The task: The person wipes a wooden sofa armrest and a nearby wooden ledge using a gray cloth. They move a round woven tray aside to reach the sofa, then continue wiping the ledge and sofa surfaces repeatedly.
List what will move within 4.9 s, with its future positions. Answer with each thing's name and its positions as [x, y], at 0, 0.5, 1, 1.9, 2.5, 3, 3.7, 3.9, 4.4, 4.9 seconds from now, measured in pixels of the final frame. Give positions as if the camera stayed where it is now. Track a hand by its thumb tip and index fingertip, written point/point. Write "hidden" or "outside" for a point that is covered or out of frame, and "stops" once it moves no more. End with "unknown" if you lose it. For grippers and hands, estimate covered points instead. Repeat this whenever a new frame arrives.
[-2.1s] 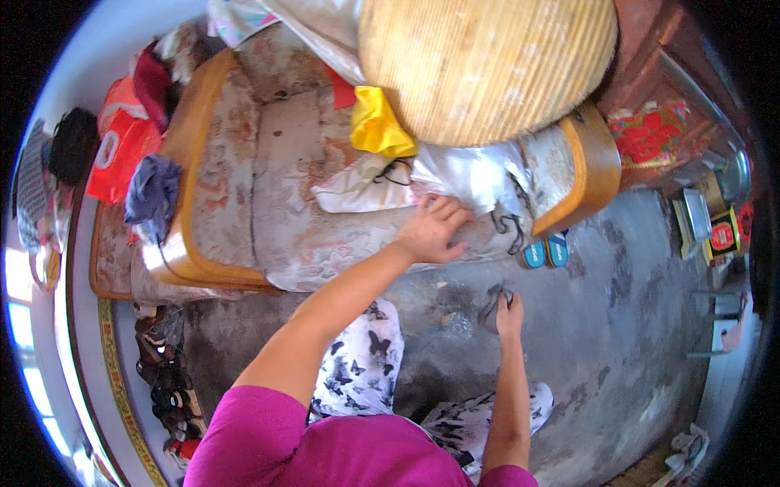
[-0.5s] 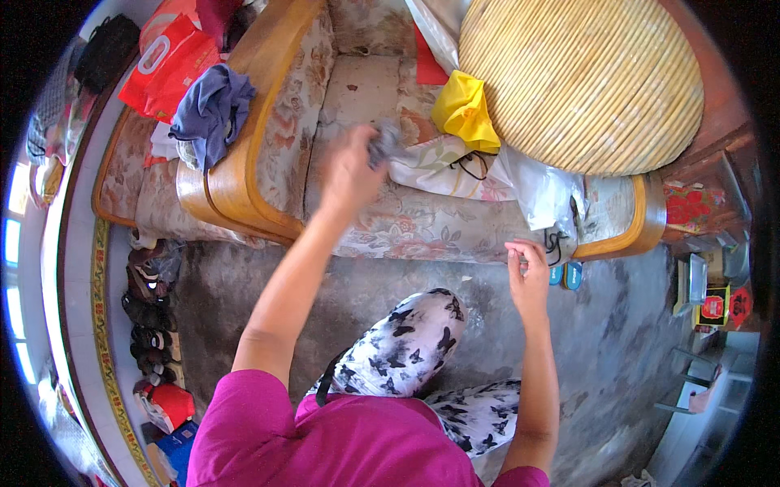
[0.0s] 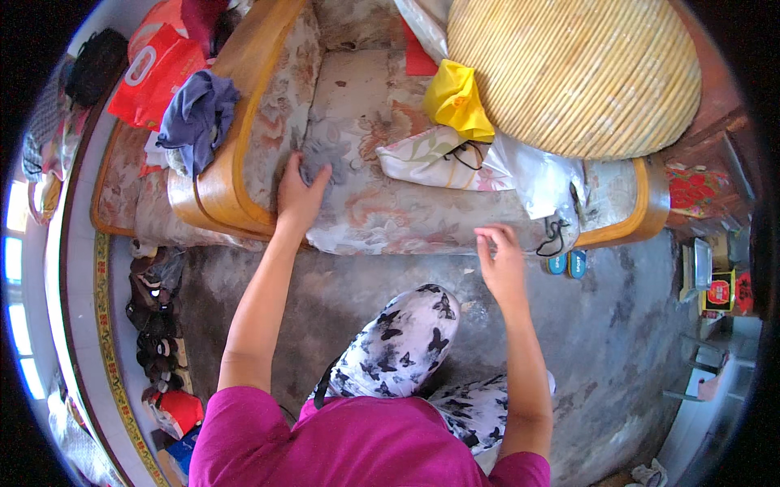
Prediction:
gray wiping cloth: [317, 167] [422, 207] [442, 192] [516, 204] [557, 253] [546, 285] [640, 268] [579, 253] [588, 245] [591, 250]
black cord: [552, 234] [552, 234] [553, 225] [553, 212] [572, 175] [532, 222] [485, 271] stops
shiny white floral cover: [485, 168] [466, 145] [508, 164] [508, 164] [512, 162] [543, 183] stops
left hand: [327, 168]/[306, 154] [419, 223]/[419, 198] [433, 208]/[434, 184] [512, 223]/[515, 198] [549, 236]/[566, 236] [537, 295]/[543, 276] [489, 226]/[507, 217] [438, 226]/[464, 204] [428, 229]/[444, 197] [435, 226]/[448, 191]
right hand: [482, 238]/[481, 233] [499, 146]/[494, 125] [522, 216]/[525, 199] [558, 237]/[556, 233] [582, 188]/[583, 174] [554, 284]/[565, 277] [645, 268]/[660, 264] [573, 246]/[594, 247] [585, 242]/[604, 249] [584, 246]/[600, 252]

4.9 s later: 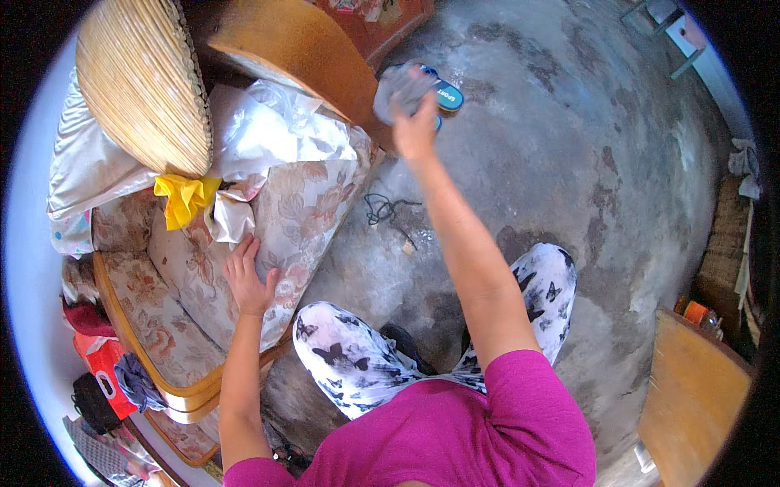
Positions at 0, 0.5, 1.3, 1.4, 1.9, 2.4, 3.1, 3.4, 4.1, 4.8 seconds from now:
gray wiping cloth: [402, 91] [425, 112] [393, 117] [410, 84] [309, 21] [396, 176] [271, 386] [168, 384] [187, 456] [144, 445]
blue-purple and white cloth bundle: [138, 381] [138, 381] [138, 381] [138, 381] [138, 381] [138, 381] [187, 430] [237, 472] outside outside
left hand: [277, 266]/[254, 239] [278, 268]/[257, 242] [287, 258]/[266, 234] [286, 264]/[266, 242] [293, 255]/[270, 235] [231, 261]/[213, 243] [186, 423]/[168, 407] [239, 473]/[227, 456] outside outside
right hand: [390, 100]/[413, 78] [413, 119]/[436, 107] [389, 123]/[395, 94] [385, 98]/[396, 67] [312, 42]/[302, 5] [370, 170]/[381, 144] [242, 388]/[245, 363] [172, 388]/[151, 378] [185, 459]/[179, 454] [148, 451]/[141, 443]

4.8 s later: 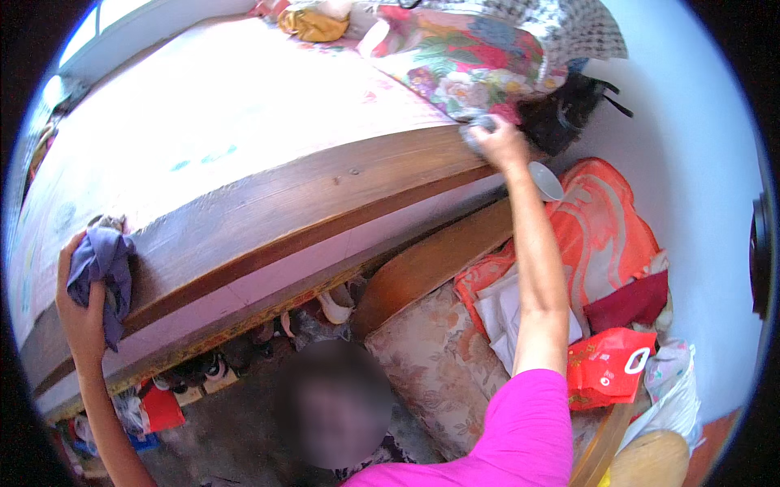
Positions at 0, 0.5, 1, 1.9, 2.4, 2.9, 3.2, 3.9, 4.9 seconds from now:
gray wiping cloth: [479, 131] [518, 165] [431, 192] [452, 197] [385, 233] [494, 175] [354, 225] [494, 177] [477, 191]
right hand: [469, 128]/[481, 122] [527, 163]/[533, 167] [414, 206]/[422, 191] [449, 202]/[469, 196] [387, 241]/[406, 221] [473, 182]/[489, 178] [333, 244]/[377, 228] [497, 182]/[517, 171] [476, 194]/[489, 186]

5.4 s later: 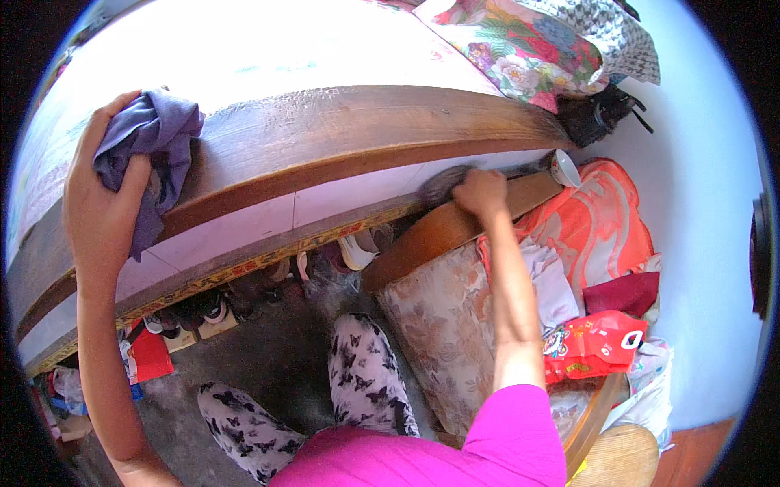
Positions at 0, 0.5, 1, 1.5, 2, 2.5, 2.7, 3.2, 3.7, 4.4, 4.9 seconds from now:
gray wiping cloth: [446, 185] [237, 250] [535, 170] [517, 166] [394, 187] [435, 200] [496, 164] [280, 224] [531, 172] [391, 199] [471, 169]
blue-purple and white cloth bundle: [151, 146] [166, 133] [142, 142] [144, 147] [171, 133] [165, 131] [162, 131] [160, 141] [176, 150] [191, 142] [171, 150]
left hand: [130, 158]/[133, 98] [144, 138]/[145, 85] [125, 147]/[129, 94] [127, 152]/[131, 98] [154, 134]/[153, 88] [145, 135]/[144, 87] [145, 136]/[144, 88] [142, 142]/[144, 89] [159, 181]/[152, 112] [172, 171]/[171, 100] [154, 171]/[152, 105]
right hand: [459, 187]/[468, 186] [265, 257]/[275, 234] [541, 168]/[540, 159] [511, 169]/[518, 170] [402, 202]/[412, 195] [451, 193]/[469, 175] [498, 167]/[511, 154] [280, 251]/[282, 224] [531, 171]/[537, 160] [373, 200]/[408, 185] [457, 173]/[480, 156]

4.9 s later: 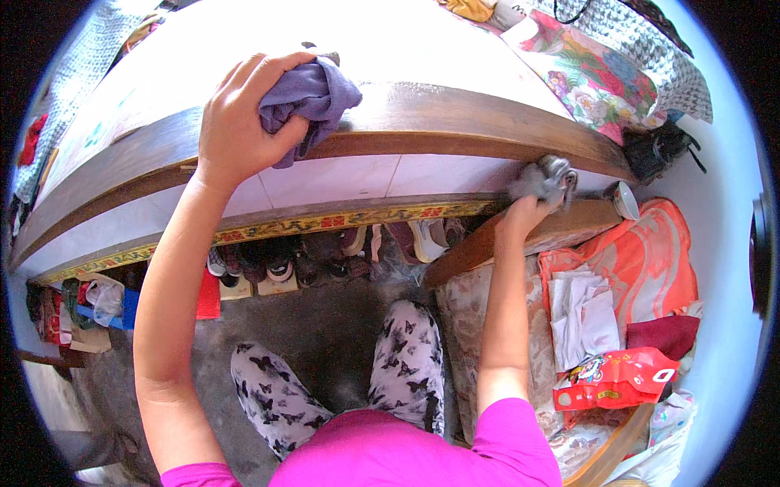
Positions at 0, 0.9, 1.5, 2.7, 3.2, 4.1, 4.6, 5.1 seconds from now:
gray wiping cloth: [545, 181] [461, 202] [431, 214] [333, 183] [418, 188] [196, 305] [169, 286] [63, 247]
blue-purple and white cloth bundle: [311, 100] [315, 100] [308, 100] [280, 101] stops
left hand: [296, 109]/[312, 58] [314, 101]/[322, 53] [299, 110]/[304, 53] [269, 95]/[237, 29] [199, 311]/[194, 296] [173, 297]/[193, 280] [145, 289]/[154, 267] [61, 223]/[70, 219]
right hand: [533, 182]/[553, 171] [455, 214]/[470, 189] [436, 211]/[460, 195] [326, 188]/[341, 162] [419, 200]/[410, 176] [599, 89]/[591, 71] [470, 57]/[463, 61] [448, 62]/[455, 78]

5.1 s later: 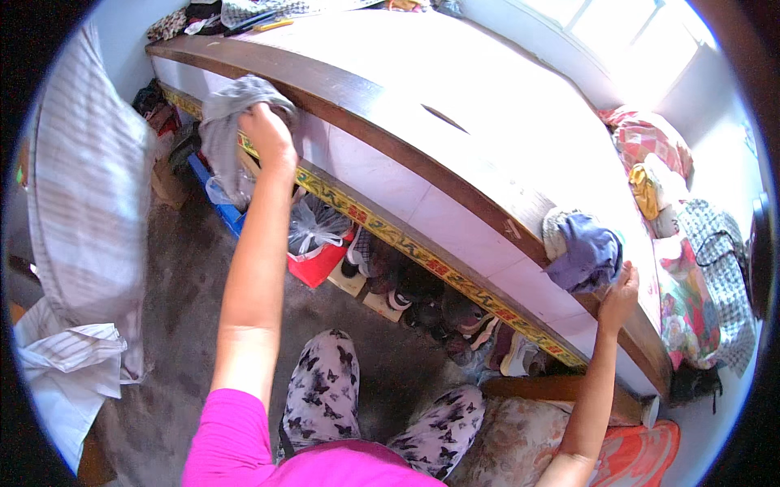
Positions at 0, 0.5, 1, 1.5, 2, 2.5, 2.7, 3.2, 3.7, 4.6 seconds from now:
gray wiping cloth: [241, 116] [440, 233] [254, 120] [509, 280] [280, 138] [361, 209] [448, 273] [319, 144] [514, 301] [518, 323]
left hand: [262, 96]/[270, 103] [491, 269]/[482, 258] [278, 113]/[278, 119] [518, 313]/[516, 309] [290, 126]/[284, 130] [394, 202]/[386, 196] [480, 285]/[480, 274] [345, 143]/[337, 131] [517, 300]/[538, 289] [527, 325]/[541, 310]
right hand: [628, 263]/[620, 270] [620, 269]/[619, 268] [615, 267]/[621, 268] [621, 272]/[629, 267] [622, 280]/[636, 273] [624, 278]/[635, 270] [623, 273]/[629, 265] [612, 260]/[617, 259] stops

